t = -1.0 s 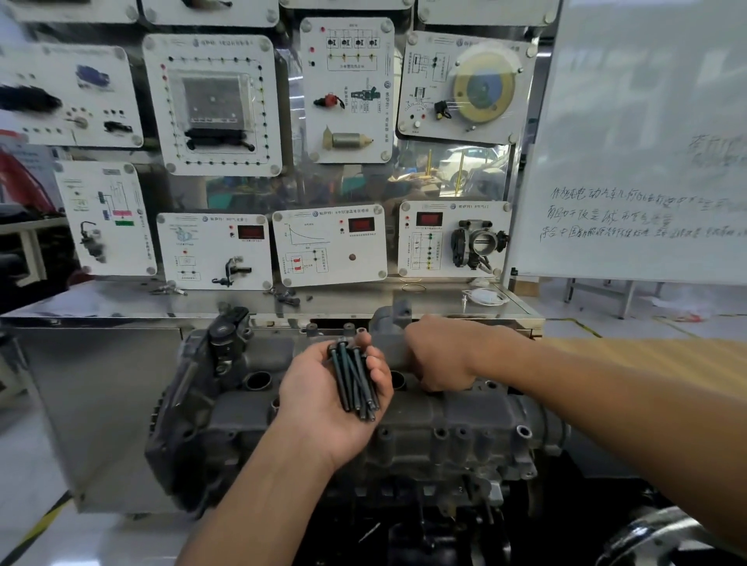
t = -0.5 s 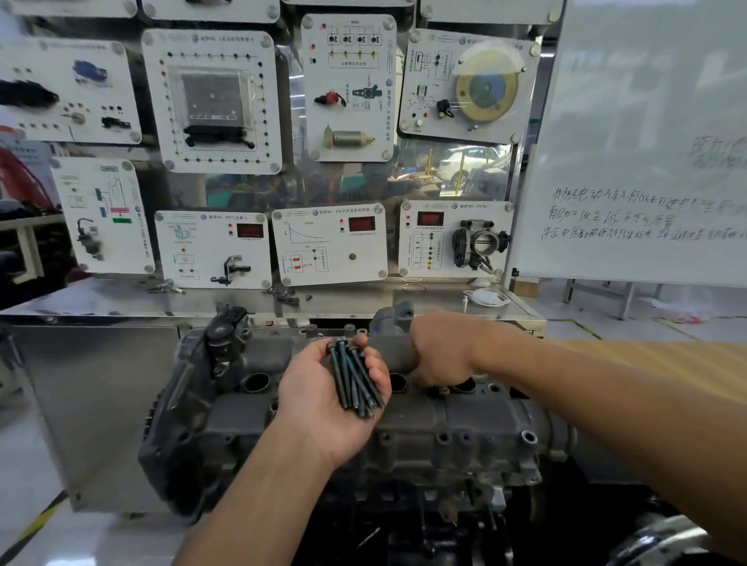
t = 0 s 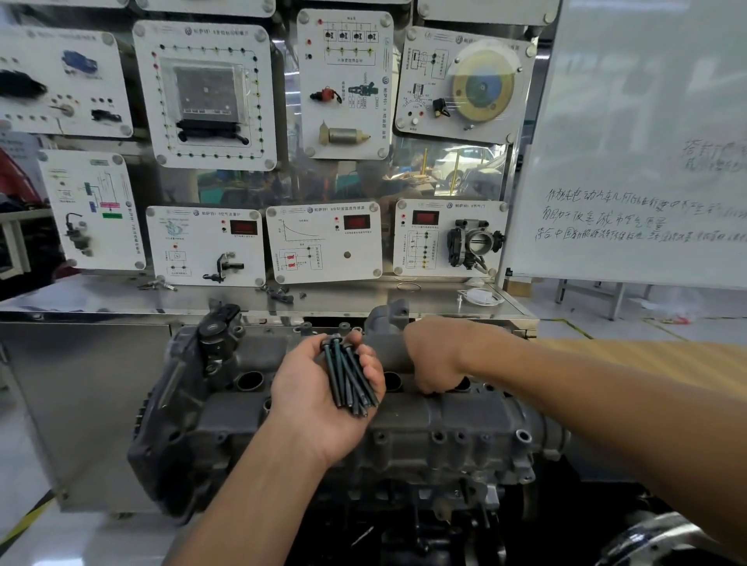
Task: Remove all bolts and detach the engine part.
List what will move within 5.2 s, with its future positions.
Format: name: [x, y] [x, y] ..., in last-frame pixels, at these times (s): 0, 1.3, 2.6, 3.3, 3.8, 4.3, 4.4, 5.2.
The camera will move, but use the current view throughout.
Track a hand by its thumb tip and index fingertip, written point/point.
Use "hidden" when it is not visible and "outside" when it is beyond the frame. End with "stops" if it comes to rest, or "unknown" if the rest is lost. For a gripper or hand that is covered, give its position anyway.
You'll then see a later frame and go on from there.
bunch of long dark bolts: [348, 375] [319, 375] [263, 391] [190, 389] [206, 393] [343, 393] [412, 388] outside
left hand: [340, 334]/[364, 332] [305, 338]/[346, 324] [254, 338]/[284, 309] [190, 346]/[226, 333] [205, 352]/[240, 340] [330, 335]/[354, 321] [391, 327]/[427, 316] outside
right hand: [417, 369]/[430, 375] [289, 305]/[295, 310] [229, 362]/[235, 366] [292, 373]/[300, 374] [239, 303]/[248, 307] [301, 348]/[305, 339] [367, 320]/[379, 317] outside

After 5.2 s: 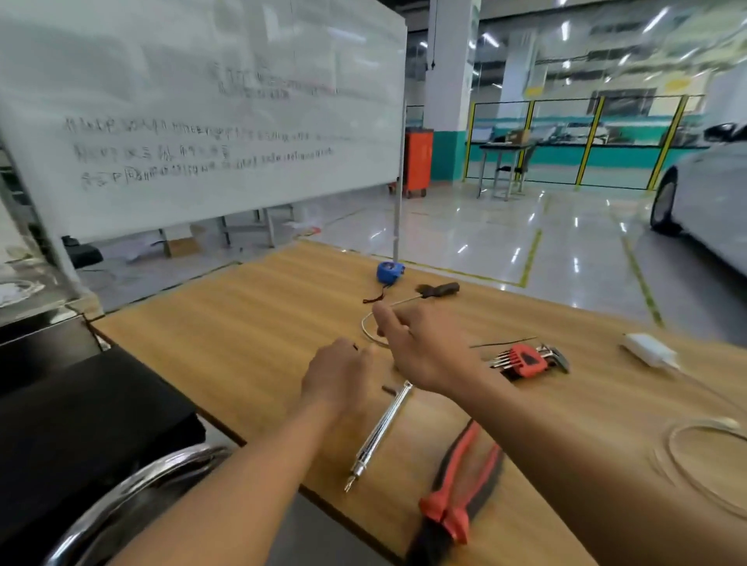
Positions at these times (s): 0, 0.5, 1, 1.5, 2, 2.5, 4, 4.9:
bunch of long dark bolts: [201, 493] [379, 408] [345, 408] [366, 405] [366, 405] hidden hidden hidden
chrome T-handle socket wrench: [379, 434] [379, 434] [429, 451] [429, 469] [429, 469] hidden hidden hidden
left hand: [368, 343]/[356, 367] [390, 378]/[357, 362] [322, 397]/[342, 388] [325, 399]/[327, 377] [158, 402]/[173, 391] unknown
right hand: [374, 300]/[390, 347] [357, 317]/[363, 330] [330, 402]/[337, 395] [344, 313]/[346, 342] [237, 297]/[248, 333] outside outside outside/[45, 215]

